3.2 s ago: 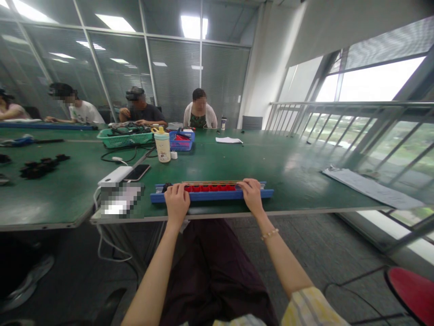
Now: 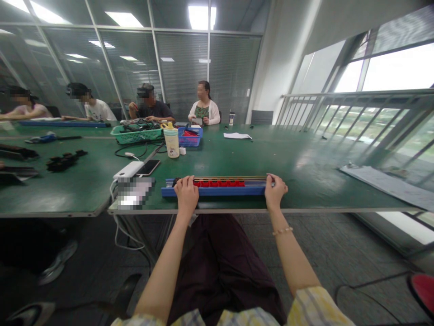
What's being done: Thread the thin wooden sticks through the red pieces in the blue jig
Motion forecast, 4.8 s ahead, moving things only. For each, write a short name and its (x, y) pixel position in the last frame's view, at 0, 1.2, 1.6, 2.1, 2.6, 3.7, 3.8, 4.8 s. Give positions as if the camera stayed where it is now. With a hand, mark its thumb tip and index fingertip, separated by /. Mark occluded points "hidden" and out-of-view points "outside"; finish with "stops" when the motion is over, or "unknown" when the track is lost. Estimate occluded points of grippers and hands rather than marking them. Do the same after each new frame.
thin wooden stick: (231, 177) (236, 176) (240, 178) (243, 178) (247, 177) (253, 176) (255, 176) (250, 170)
right hand: (271, 177)/(267, 175) (279, 178)/(277, 174) (287, 179)/(287, 176) (291, 181)/(291, 177) (291, 182)/(289, 179) (298, 185)/(294, 180) (296, 183)/(292, 179) (280, 168)/(279, 170)

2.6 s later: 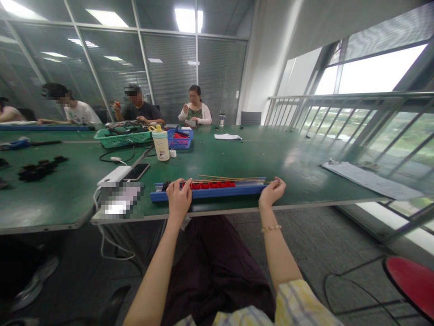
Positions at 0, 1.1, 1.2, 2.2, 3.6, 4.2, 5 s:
right hand: (278, 181)/(276, 178) (284, 183)/(281, 179) (282, 182)/(279, 178) (268, 168)/(268, 170) (263, 177)/(262, 176) (266, 173)/(264, 178) (270, 171)/(266, 178)

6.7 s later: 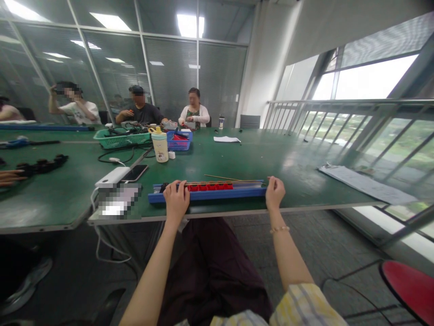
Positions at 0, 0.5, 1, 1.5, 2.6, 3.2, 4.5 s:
right hand: (274, 179)/(268, 179) (258, 180)/(257, 185) (257, 181)/(257, 179) (256, 182)/(252, 180) (258, 181)/(253, 180) (258, 181)/(253, 181) (273, 181)/(268, 181)

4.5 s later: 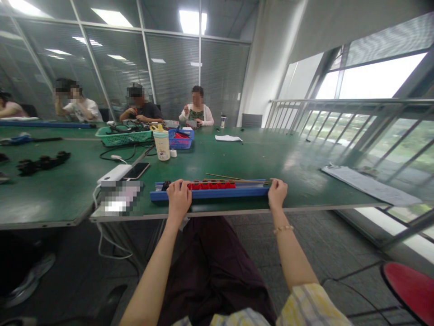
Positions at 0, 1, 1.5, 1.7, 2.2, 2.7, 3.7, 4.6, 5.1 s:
thin wooden stick: (231, 183) (239, 182) (253, 175) (254, 173) (247, 180) (191, 282) (215, 252) (244, 215) (254, 173)
thin wooden stick: (220, 183) (222, 183) (223, 183) (226, 195) (214, 234) (217, 249) (207, 228) (192, 182) (195, 180)
left hand: (188, 189)/(190, 183) (188, 189)/(190, 183) (188, 189)/(190, 183) (188, 189)/(190, 181) (192, 188)/(195, 179) (213, 238)/(214, 224) (203, 233)/(209, 235) (193, 181)/(198, 181) (194, 181)/(198, 180)
right hand: (276, 180)/(270, 180) (283, 183)/(278, 186) (292, 185)/(285, 188) (293, 186)/(285, 188) (287, 181)/(282, 185) (231, 230)/(222, 233) (275, 217)/(266, 227) (292, 214)/(291, 215) (297, 175)/(293, 178)

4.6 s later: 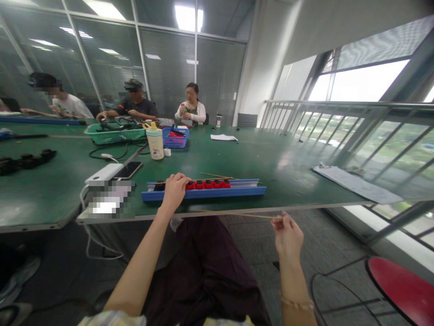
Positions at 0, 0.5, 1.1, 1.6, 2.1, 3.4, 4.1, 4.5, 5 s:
thin wooden stick: (237, 215) (248, 173) (235, 178) stops
thin wooden stick: (184, 182) (188, 180) (187, 181) (190, 180) (190, 179) (192, 179) stops
left hand: (186, 181)/(191, 181) (187, 181)/(192, 180) (187, 182)/(192, 180) (187, 183)/(192, 180) (186, 184)/(191, 179) (187, 182)/(193, 178) (186, 184)/(194, 178) (186, 184)/(195, 176) (180, 180)/(182, 177)
right hand: (284, 214)/(283, 214) (289, 175)/(285, 178) (261, 178)/(264, 182) (259, 182)/(260, 184) (258, 182)/(258, 182) (233, 180)/(228, 174) (234, 179)/(229, 175) (234, 178)/(229, 176) (236, 177)/(232, 176)

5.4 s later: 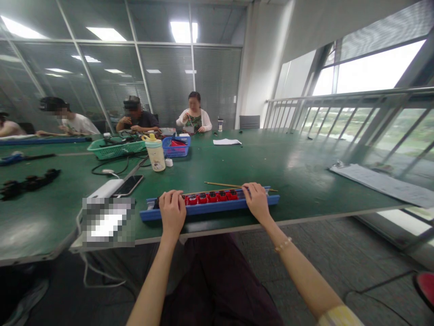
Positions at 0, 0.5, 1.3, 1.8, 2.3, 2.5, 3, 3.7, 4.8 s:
right hand: (244, 189)/(242, 189) (245, 188)/(243, 188) (244, 189)/(243, 189) (244, 189)/(242, 189) (244, 190)/(241, 185) (244, 192)/(237, 187) (244, 193)/(237, 188) (248, 192)/(241, 187) (253, 188)/(248, 185)

